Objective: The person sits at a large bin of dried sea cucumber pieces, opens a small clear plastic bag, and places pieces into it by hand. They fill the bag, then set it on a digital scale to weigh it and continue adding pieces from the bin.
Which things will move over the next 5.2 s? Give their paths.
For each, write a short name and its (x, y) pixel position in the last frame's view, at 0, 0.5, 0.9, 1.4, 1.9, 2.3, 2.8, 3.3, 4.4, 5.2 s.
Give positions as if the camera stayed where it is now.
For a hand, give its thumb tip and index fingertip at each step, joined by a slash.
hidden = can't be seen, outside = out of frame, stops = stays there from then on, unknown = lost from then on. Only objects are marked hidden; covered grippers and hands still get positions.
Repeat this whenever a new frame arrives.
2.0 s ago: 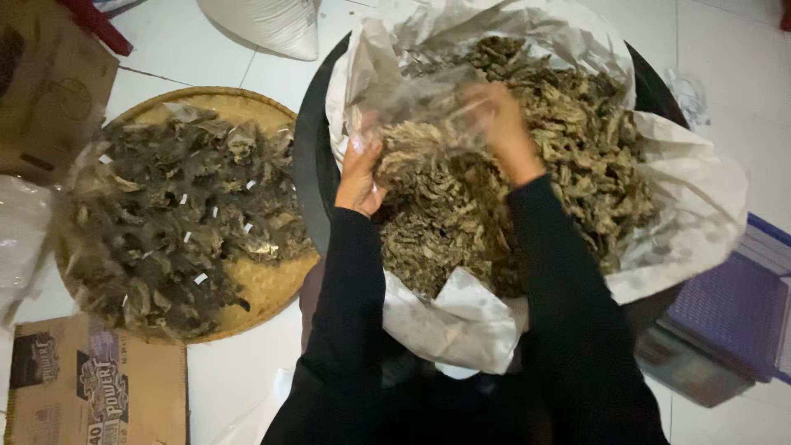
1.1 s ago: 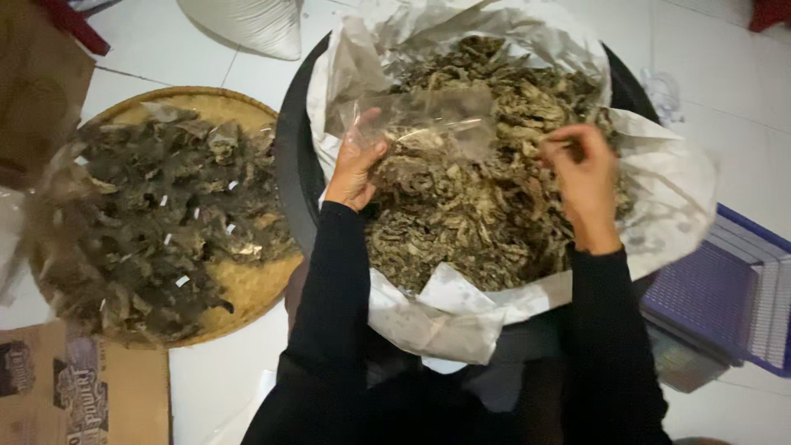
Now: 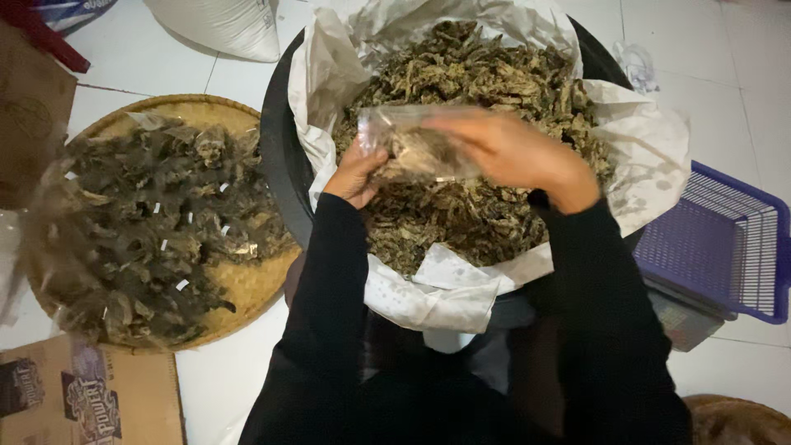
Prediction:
small clear plastic bag: (418, 143) (406, 114) (408, 117) (420, 129) (424, 139) (418, 127) (386, 102) (381, 109) (387, 107) (391, 101)
left hand: (386, 150)/(382, 116) (368, 135)/(357, 111) (370, 136)/(365, 110) (391, 145)/(378, 112) (400, 150)/(400, 125) (384, 141)/(378, 118) (355, 128)/(347, 114) (349, 134)/(340, 121) (354, 133)/(339, 118) (358, 123)/(348, 106)
right hand: (453, 139)/(421, 122) (437, 215)/(417, 191) (486, 145)/(487, 141) (519, 127)/(526, 122) (465, 126)/(464, 118) (474, 103)/(453, 89) (423, 151)/(414, 133) (388, 145)/(386, 130) (373, 181)/(378, 170) (457, 153)/(462, 144)

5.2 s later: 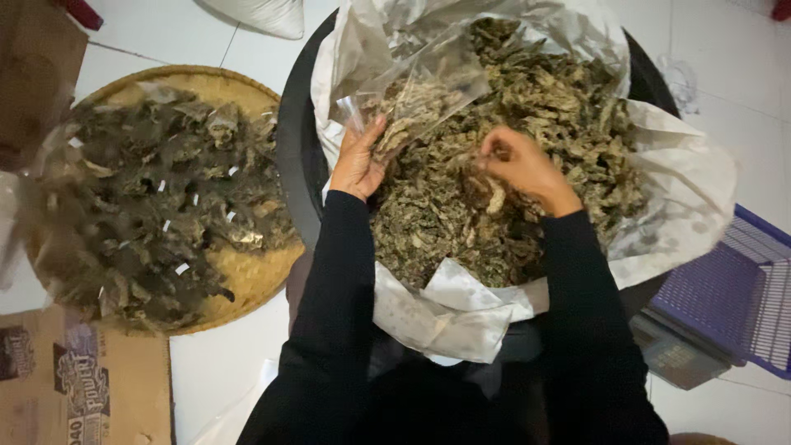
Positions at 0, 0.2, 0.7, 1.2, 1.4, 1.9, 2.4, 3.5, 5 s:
small clear plastic bag: (418, 99) (422, 105) (433, 111) (434, 113) (446, 113) (458, 124) (445, 119) (472, 144) (479, 194)
long dried sea cucumber piece: (493, 192) (563, 170) (570, 159) (524, 155) (532, 174) (560, 141) (517, 114) hidden hidden
left hand: (381, 119)/(371, 99) (385, 125)/(379, 102) (401, 133)/(374, 104) (400, 133)/(381, 99) (412, 141)/(390, 102) (413, 135)/(413, 113) (415, 130)/(413, 115) (422, 139)/(429, 119) (444, 181)/(465, 186)
right hand: (481, 162)/(487, 154) (559, 128)/(574, 115) (587, 106)/(605, 104) (521, 106)/(532, 106) (511, 123)/(524, 119) (561, 64)/(556, 59) (501, 63)/(514, 70) (521, 160)/(503, 127) (509, 125)/(503, 147)

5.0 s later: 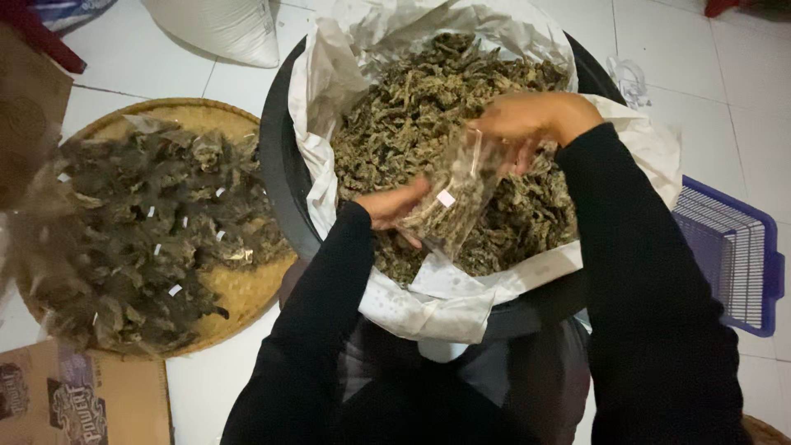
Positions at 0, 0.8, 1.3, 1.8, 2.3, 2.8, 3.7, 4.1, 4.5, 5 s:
small clear plastic bag: (455, 192) (464, 208) (456, 206) (456, 205) (449, 208) (429, 187) (411, 156) (436, 172) (634, 188) (703, 247)
left hand: (421, 182)/(443, 188) (429, 235)/(431, 196) (430, 234)/(435, 192) (431, 233)/(432, 191) (430, 229)/(442, 199) (418, 207)/(425, 168) (410, 177)/(397, 145) (427, 206)/(422, 164) (430, 199)/(423, 153) (390, 167)/(380, 141)
right hand: (474, 124)/(471, 145) (507, 162)/(499, 164) (483, 171)/(474, 165) (491, 178)/(484, 173) (468, 193)/(463, 179) (448, 130)/(444, 122) (495, 167)/(503, 140) (466, 162)/(482, 157) (737, 180)/(743, 177) (776, 256)/(774, 261)

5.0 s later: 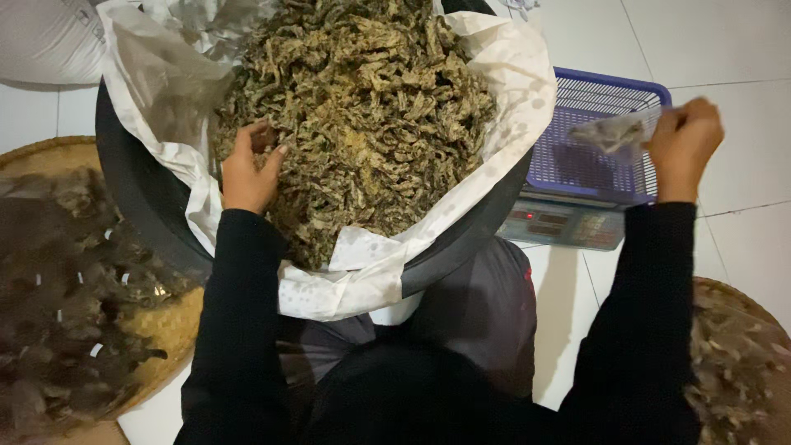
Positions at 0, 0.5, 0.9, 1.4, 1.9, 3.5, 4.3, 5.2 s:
small clear plastic bag: (614, 133) (593, 170) (592, 167) (592, 167) (590, 170) hidden hidden hidden
left hand: (283, 148)/(263, 124) (282, 151)/(268, 135) (287, 165)/(274, 148) (295, 206)/(284, 179) (305, 203)/(293, 184) (252, 195)/(238, 184) (180, 376)/(155, 380) (221, 405)/(214, 410)
right hand: (675, 122)/(675, 127) (638, 174)/(656, 170) (651, 135)/(667, 117) (335, 192)/(326, 182) (648, 148)/(679, 136) (714, 345)/(725, 343) (653, 162)/(676, 145) (338, 152)/(335, 138)

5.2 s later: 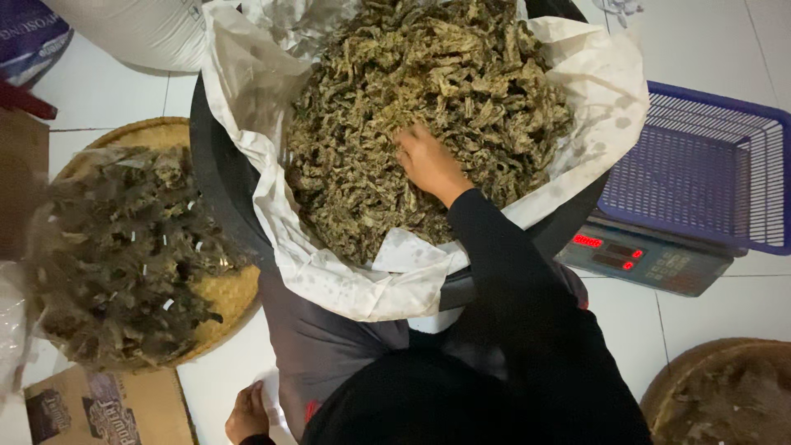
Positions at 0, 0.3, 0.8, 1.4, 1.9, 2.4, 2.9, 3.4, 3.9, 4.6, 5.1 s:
small clear plastic bag: hidden hidden (205, 254) (383, 186) (359, 123) (318, 138) (318, 134) (323, 126) (357, 115) (395, 113) (391, 156)
left hand: (260, 376)/(254, 379) (250, 383)/(231, 369) (118, 242)/(125, 230) (380, 157)/(375, 140) (358, 143)/(343, 130) (351, 146)/(341, 132) (351, 144)/(343, 136) (385, 152)/(374, 134) (368, 143)/(356, 125) (417, 156)/(407, 153) (352, 112)/(344, 107)
right hand: (398, 153)/(397, 140) (394, 157)/(393, 143) (415, 129)/(415, 120) (438, 78)/(437, 67) (383, 101)/(380, 93) (386, 136)/(373, 141) (385, 132)/(372, 124) (386, 152)/(359, 121) (382, 164)/(360, 126) (400, 113)/(398, 96) (359, 136)/(351, 104)

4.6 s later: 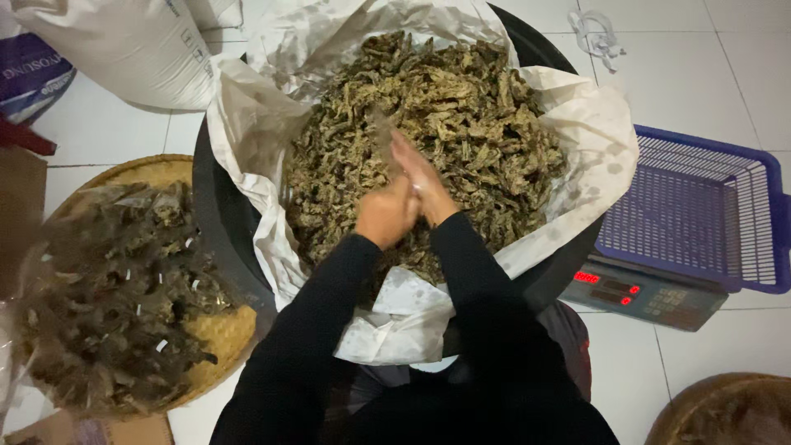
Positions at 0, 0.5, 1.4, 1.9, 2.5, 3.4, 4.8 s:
small clear plastic bag: (393, 151) (390, 193) (313, 160) (318, 162) (339, 162) (320, 158) (334, 145)
left hand: (415, 192)/(405, 189) (352, 152)/(344, 144) (252, 148)/(283, 143) (256, 148)/(292, 141) (284, 141)/(314, 145) (261, 148)/(291, 149) (297, 157)/(333, 147)
right hand: (399, 151)/(396, 134) (359, 175)/(351, 143) (384, 226)/(373, 185) (417, 176)/(415, 158) (379, 172)/(371, 155) (380, 210)/(373, 206) (336, 134)/(316, 102)

